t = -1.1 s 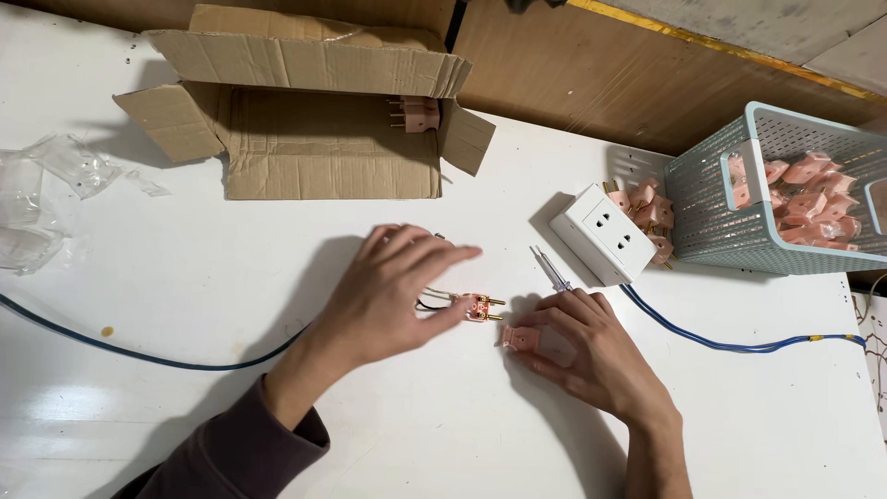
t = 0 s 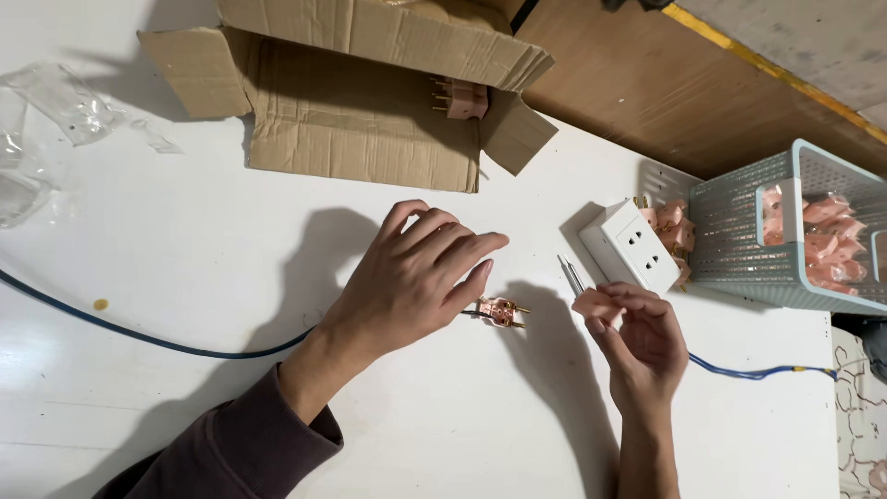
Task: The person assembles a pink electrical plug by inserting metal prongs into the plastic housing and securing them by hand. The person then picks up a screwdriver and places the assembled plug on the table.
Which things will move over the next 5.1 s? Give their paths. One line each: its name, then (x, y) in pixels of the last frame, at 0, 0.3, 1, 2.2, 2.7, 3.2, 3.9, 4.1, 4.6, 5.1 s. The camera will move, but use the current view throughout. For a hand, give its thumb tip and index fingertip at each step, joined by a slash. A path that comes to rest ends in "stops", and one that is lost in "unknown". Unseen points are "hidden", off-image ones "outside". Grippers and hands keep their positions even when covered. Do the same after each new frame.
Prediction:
pink plastic plug cover: (595, 305) (562, 303) (554, 365) (534, 299) (499, 313) (503, 310) (504, 302) (497, 296) (519, 312) (514, 326)
left hand: (485, 257)/(497, 243) (505, 293)/(515, 255) (537, 359)/(562, 347) (485, 314)/(473, 306) (478, 309)/(468, 308) (491, 332)/(503, 290) (479, 303)/(500, 299) (490, 318)/(495, 292) (512, 323)/(507, 316) (504, 341)/(513, 322)
right hand: (596, 321)/(620, 306) (564, 329)/(575, 310) (571, 373)/(564, 349) (526, 317)/(543, 310) (493, 329)/(495, 309) (500, 327)/(504, 301) (517, 327)/(527, 279) (512, 315)/(516, 276) (496, 241)/(482, 230) (493, 237)/(483, 236)

